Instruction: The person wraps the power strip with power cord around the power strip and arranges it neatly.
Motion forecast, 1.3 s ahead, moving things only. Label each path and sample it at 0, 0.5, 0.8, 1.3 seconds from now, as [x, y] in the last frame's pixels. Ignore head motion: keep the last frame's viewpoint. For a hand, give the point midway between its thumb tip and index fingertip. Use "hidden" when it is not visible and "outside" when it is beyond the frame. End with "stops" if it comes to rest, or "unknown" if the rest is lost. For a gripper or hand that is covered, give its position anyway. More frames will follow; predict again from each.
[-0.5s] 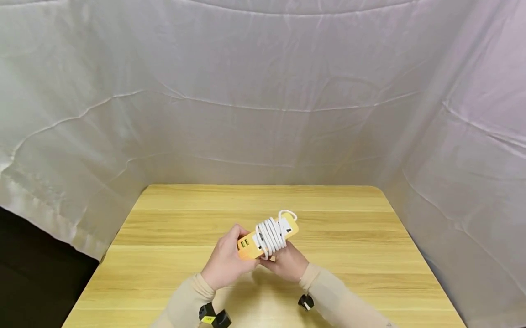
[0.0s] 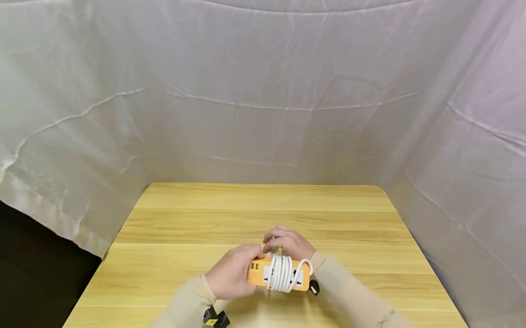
orange power strip with white cord: [279, 273] [283, 288] [282, 281] hidden

